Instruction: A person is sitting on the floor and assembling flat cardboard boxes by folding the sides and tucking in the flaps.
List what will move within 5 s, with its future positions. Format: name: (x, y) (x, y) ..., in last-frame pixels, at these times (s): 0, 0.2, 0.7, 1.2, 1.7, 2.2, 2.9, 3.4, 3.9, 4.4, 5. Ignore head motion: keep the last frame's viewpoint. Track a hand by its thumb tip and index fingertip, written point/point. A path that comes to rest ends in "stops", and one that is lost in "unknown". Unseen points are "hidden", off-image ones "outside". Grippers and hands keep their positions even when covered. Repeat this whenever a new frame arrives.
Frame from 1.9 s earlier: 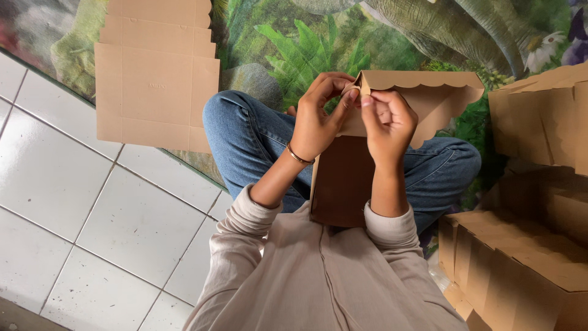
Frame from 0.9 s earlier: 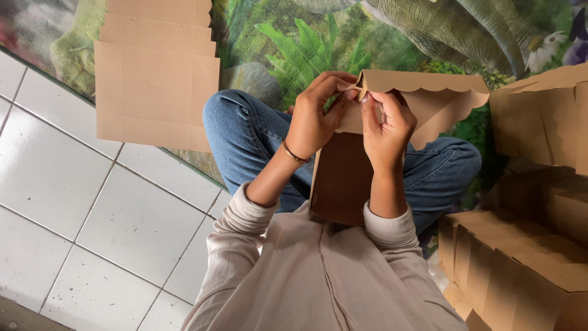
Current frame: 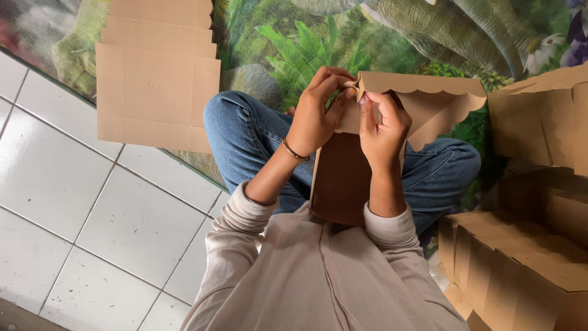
brown cardboard box with scalloped lid: (373, 141) (373, 140) (376, 142) (377, 144) (382, 147) (381, 145) (382, 139) (387, 92) (369, 76) (355, 78) (355, 75)
left hand: (352, 88)/(352, 89) (355, 92)/(350, 93) (354, 89)/(353, 94) (354, 95)/(355, 95) (367, 113)/(370, 67) (363, 107)/(369, 66) (352, 92)/(358, 42) (345, 48)/outside (322, 81)/(344, 63) (321, 92)/(301, 88) (324, 87)/(310, 90)
right hand: (365, 94)/(366, 96) (366, 97)/(361, 97) (365, 98)/(366, 98) (367, 99)/(371, 101) (360, 103)/(362, 104) (362, 103)/(356, 100) (375, 94)/(373, 86) (475, 54)/(476, 39) (406, 107)/(410, 77) (381, 111)/(398, 107) (377, 112)/(382, 112)

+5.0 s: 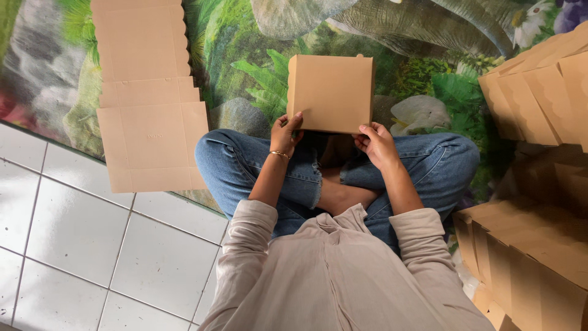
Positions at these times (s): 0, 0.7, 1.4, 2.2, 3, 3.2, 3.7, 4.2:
brown cardboard box with scalloped lid: (331, 94) (331, 90) (335, 91) (481, 191) outside outside outside outside
left hand: (302, 112)/(292, 115) (302, 114)/(295, 86) (296, 77)/(300, 97) (364, 87)/(356, 77) (456, 310)/(469, 287) (427, 283)/(436, 274) (455, 293)/(473, 287) (335, 178)/(345, 168)
right hand: (359, 126)/(365, 123) (359, 123)/(362, 95) (369, 82)/(357, 83) (461, 161)/(451, 140) outside outside outside (353, 211)/(350, 205)

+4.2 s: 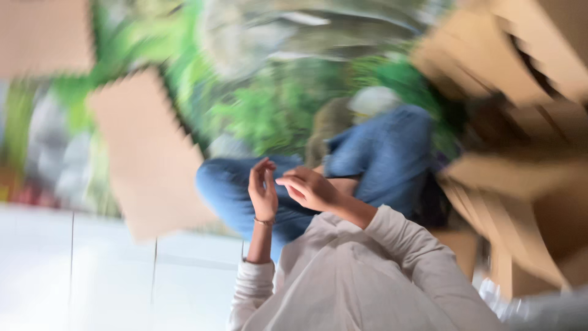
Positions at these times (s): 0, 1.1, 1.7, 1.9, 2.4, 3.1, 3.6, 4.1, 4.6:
flat scalloped cardboard box blank: (147, 156) (93, 185) (37, 188) (18, 122) (194, 31) (184, 21) (176, 16) (193, 43) (173, 15)
left hand: (266, 171)/(267, 158) (177, 226)/(177, 229) (131, 232)/(116, 222) (119, 173)/(116, 158) (240, 91)/(240, 90) (214, 89)/(217, 89) (189, 107)/(197, 111) (213, 78)/(221, 72) (134, 86)/(116, 84)
right hand: (286, 185)/(278, 183) (186, 219)/(165, 215) (93, 214)/(88, 219) (114, 134)/(103, 140) (256, 83)/(245, 81) (232, 90)/(240, 77) (258, 81)/(249, 75) (244, 75)/(246, 80) outside

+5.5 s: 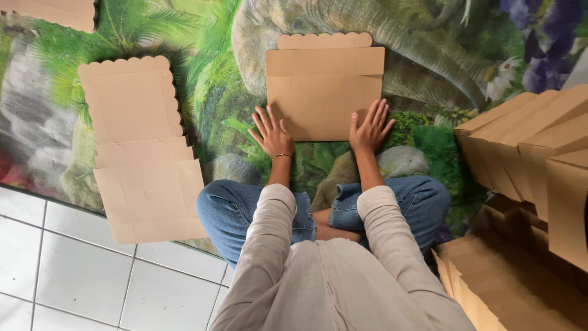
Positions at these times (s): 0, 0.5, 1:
flat scalloped cardboard box blank: (324, 90) (324, 105) (353, 132)
left hand: (282, 120)/(269, 105) (303, 148)/(280, 134) (298, 166)/(307, 153)
right hand: (354, 114)/(377, 99) (361, 129)/(374, 124) (334, 191)/(320, 188)

